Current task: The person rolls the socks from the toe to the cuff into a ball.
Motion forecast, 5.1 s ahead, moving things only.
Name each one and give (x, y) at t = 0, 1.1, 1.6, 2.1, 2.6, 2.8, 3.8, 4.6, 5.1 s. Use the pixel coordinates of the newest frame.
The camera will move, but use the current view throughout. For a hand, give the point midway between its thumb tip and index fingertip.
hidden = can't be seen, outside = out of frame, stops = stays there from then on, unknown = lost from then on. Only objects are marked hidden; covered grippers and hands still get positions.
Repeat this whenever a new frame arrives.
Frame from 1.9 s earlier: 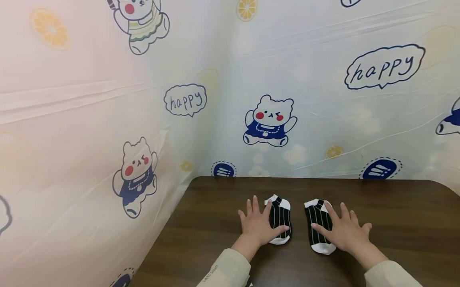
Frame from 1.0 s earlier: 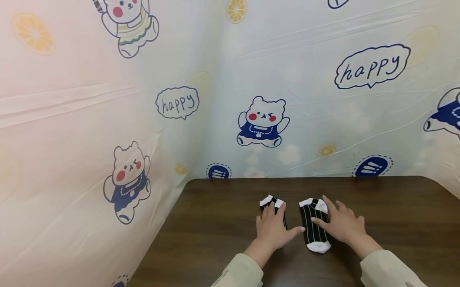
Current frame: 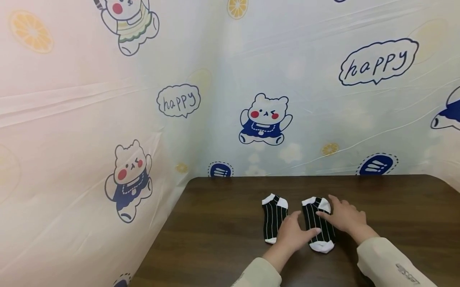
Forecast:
black striped sock with white toe and cuff: (318, 224) (319, 224) (319, 224) (319, 224) (319, 224) (319, 224) (319, 215) (307, 214) (296, 213)
left hand: (304, 220) (305, 238) (304, 240) (304, 242) (304, 241) (304, 241) (305, 236) (289, 234) (276, 232)
right hand: (318, 206) (321, 210) (321, 211) (320, 212) (320, 212) (320, 211) (321, 202) (308, 199) (297, 198)

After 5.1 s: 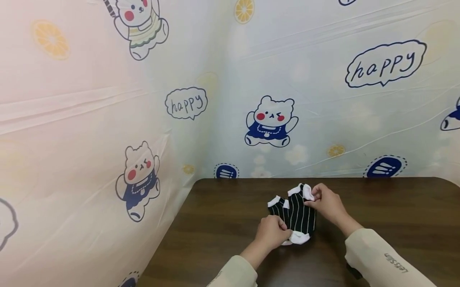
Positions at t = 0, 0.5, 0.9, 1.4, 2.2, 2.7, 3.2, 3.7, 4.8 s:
black striped sock with white toe and cuff: (302, 214) (292, 215) (287, 215) (284, 216) stops
black striped sock with white toe and cuff: (280, 212) (280, 212) (280, 212) (280, 212) (280, 212) (280, 212) (280, 212) (280, 212) (280, 223)
left hand: (282, 233) (274, 233) (269, 234) (267, 234) (266, 238) (267, 239) (266, 232) (269, 232) (276, 241)
right hand: (303, 200) (294, 200) (288, 201) (285, 202) (282, 205) (283, 207) (286, 201) (287, 203) (290, 222)

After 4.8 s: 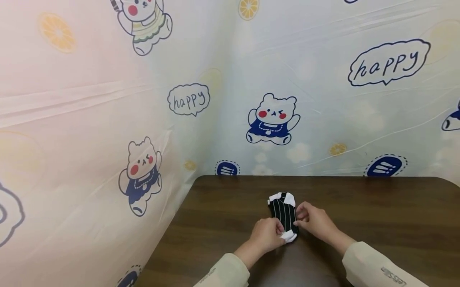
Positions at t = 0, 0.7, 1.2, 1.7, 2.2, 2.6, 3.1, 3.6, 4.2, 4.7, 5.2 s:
right hand: (290, 219) (292, 227) (291, 232) (288, 237) (287, 240) (286, 243) (288, 243) stops

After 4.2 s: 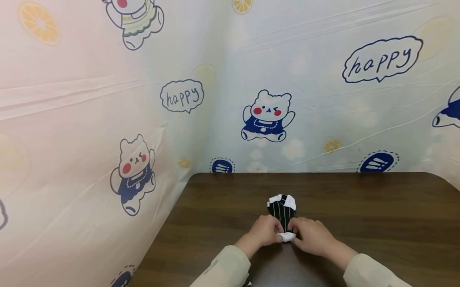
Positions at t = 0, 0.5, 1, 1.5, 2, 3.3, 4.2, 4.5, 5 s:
black striped sock with white toe and cuff: (282, 220) (282, 220) (282, 220) (284, 221) (284, 223) (287, 227) stops

